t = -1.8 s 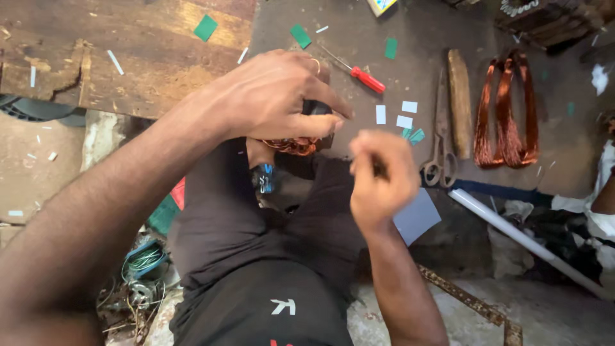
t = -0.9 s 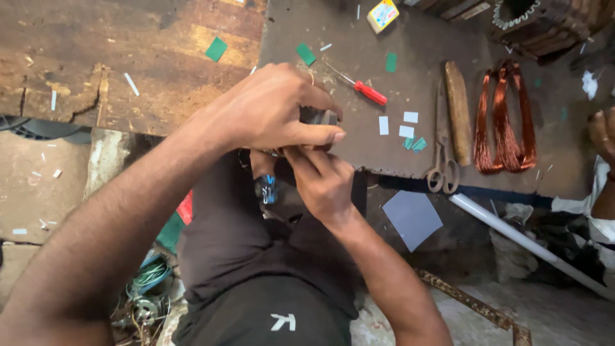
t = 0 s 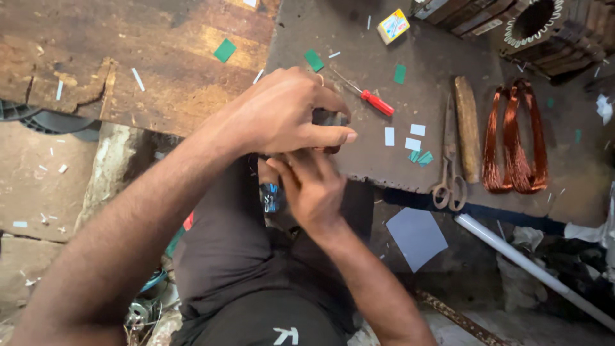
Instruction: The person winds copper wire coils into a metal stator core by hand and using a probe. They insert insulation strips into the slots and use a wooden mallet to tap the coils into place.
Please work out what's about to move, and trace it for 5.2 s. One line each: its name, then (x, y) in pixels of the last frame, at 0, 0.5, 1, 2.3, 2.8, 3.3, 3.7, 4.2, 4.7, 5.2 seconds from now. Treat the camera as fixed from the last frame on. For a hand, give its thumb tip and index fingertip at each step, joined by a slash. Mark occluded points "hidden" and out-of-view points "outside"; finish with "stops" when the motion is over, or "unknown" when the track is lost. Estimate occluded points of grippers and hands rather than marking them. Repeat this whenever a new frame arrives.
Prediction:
copper-wound metal stator core: (319, 125) (325, 119) (330, 119) (303, 130) (302, 134) (322, 127) (313, 120) (322, 122) (314, 113) (313, 111)
wooden mallet stick: (467, 129) (467, 129) (467, 129) (467, 129) (467, 129) (467, 129) (467, 129) (469, 130) (346, 190) (486, 267)
left hand: (349, 139)/(339, 114) (354, 124)/(344, 102) (355, 127)/(344, 103) (310, 181)/(287, 102) (302, 174)/(275, 122) (327, 114)/(311, 46) (334, 150)/(285, 96) (352, 85)/(327, 70) (347, 78)/(334, 70) (342, 77)/(328, 70)
right hand: (280, 156)/(286, 143) (306, 155)/(306, 148) (319, 150)/(318, 139) (296, 176)/(319, 140) (309, 175)/(328, 143) (381, 107)/(357, 68) (318, 198)/(316, 180) (466, 155)/(492, 153) (366, 239)/(361, 220) (428, 308)/(415, 264)

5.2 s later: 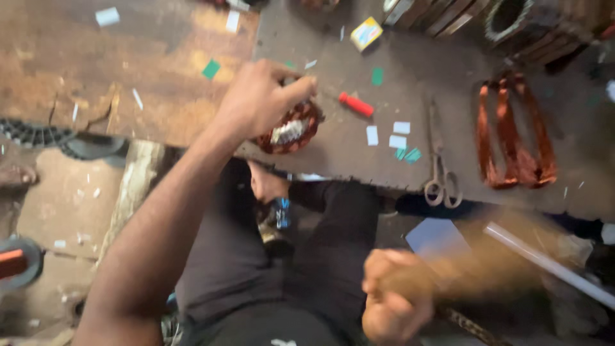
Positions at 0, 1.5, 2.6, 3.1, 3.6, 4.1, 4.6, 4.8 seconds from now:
copper-wound metal stator core: (287, 123) (286, 128) (295, 127) (288, 142) (293, 122) (296, 121) (296, 127) (291, 129)
wooden mallet stick: (466, 259) (498, 301) (347, 212) (348, 205) (315, 188) (418, 254) (319, 190) (364, 201)
left hand: (307, 90)/(299, 87) (316, 74)/(304, 74) (320, 66)/(305, 72) (283, 91)/(293, 92) (323, 61)/(309, 68) (319, 60)/(305, 68) (328, 68)/(308, 79) (318, 102)/(305, 76)
right hand: (404, 303)/(392, 261) (414, 266)/(412, 234) (339, 241)/(357, 222) (342, 246)/(339, 232) (321, 230)/(331, 228) (352, 281)/(351, 249) (327, 224)/(337, 214) (350, 244)/(352, 230)

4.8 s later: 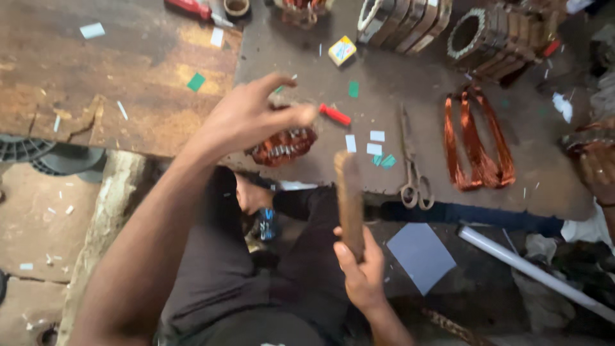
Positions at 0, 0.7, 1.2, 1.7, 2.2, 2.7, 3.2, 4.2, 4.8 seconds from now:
copper-wound metal stator core: (283, 140) (289, 146) (287, 145) (286, 141) (307, 144) (305, 145) (306, 138) (303, 142) (302, 144)
wooden mallet stick: (350, 206) (343, 225) (333, 214) (365, 205) (353, 205) (367, 225) (321, 196) (453, 271) (356, 224)
left hand: (307, 116)/(294, 94) (311, 92)/(298, 99) (313, 90)/(301, 93) (316, 92)/(316, 109) (342, 138)/(317, 117) (319, 93)/(306, 92) (318, 95)/(301, 92) (319, 94)/(308, 97) (319, 92)/(306, 93)
right hand: (338, 247)/(339, 234) (314, 237)/(327, 226) (325, 263)/(325, 248) (349, 247)/(351, 229) (343, 248)/(343, 231) (343, 271)/(345, 252) (333, 234)/(346, 222) (370, 284)/(373, 255) (342, 270)/(344, 249)

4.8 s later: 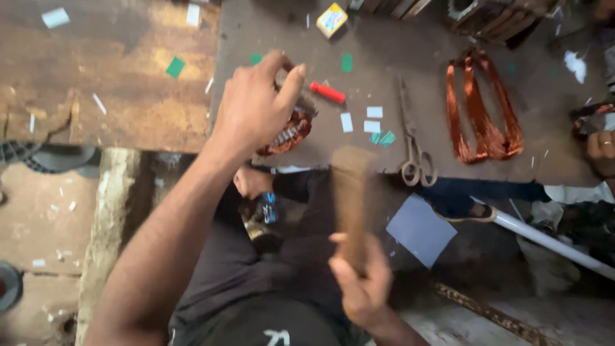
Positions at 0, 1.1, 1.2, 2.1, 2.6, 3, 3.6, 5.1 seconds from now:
copper-wound metal stator core: (287, 127) (279, 132) (284, 127) (272, 140) (286, 124) (290, 121) (295, 125) (258, 127)
wooden mallet stick: (351, 210) (321, 195) (469, 270) (342, 196) (324, 192) (393, 207) (338, 184) (382, 89)
left hand: (302, 66)/(288, 68) (308, 66)/(288, 70) (311, 71)/(289, 76) (257, 97)/(266, 89) (318, 59)/(290, 71) (320, 59)/(289, 66) (323, 54)/(297, 63) (254, 168)/(251, 149)
right hand: (337, 259)/(340, 236) (329, 249)/(331, 234) (361, 274)/(363, 245) (344, 240)/(340, 225) (327, 231)/(334, 221) (345, 254)/(344, 236) (339, 224)/(347, 214) (266, 167)/(263, 144)

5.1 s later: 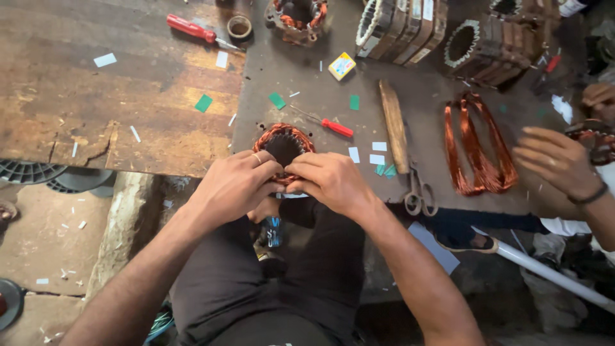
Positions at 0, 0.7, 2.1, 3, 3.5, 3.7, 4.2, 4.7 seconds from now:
right hand: (290, 188)/(288, 168) (293, 196)/(285, 172) (291, 193)/(288, 173) (288, 192)/(291, 171) (286, 199)/(296, 177) (283, 184)/(292, 174) (292, 204)/(295, 175) (295, 194)/(293, 170)

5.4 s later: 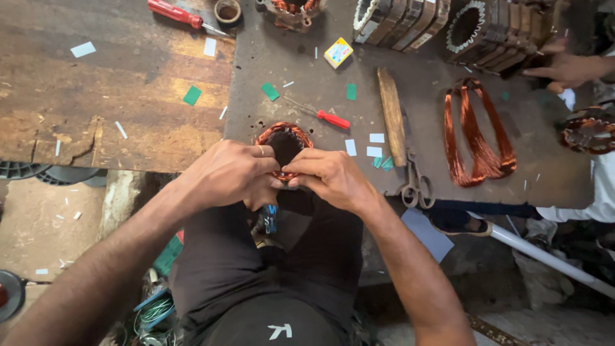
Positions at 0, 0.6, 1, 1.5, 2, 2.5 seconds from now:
left hand: (271, 183)/(275, 168) (260, 184)/(271, 169) (276, 186)/(273, 174) (276, 185)/(277, 157) (278, 144)/(263, 139) (255, 115)/(251, 119)
right hand: (290, 184)/(285, 168) (312, 182)/(293, 165) (283, 186)/(286, 171) (296, 173)/(297, 164) (306, 149)/(315, 147) (298, 200)/(297, 167)

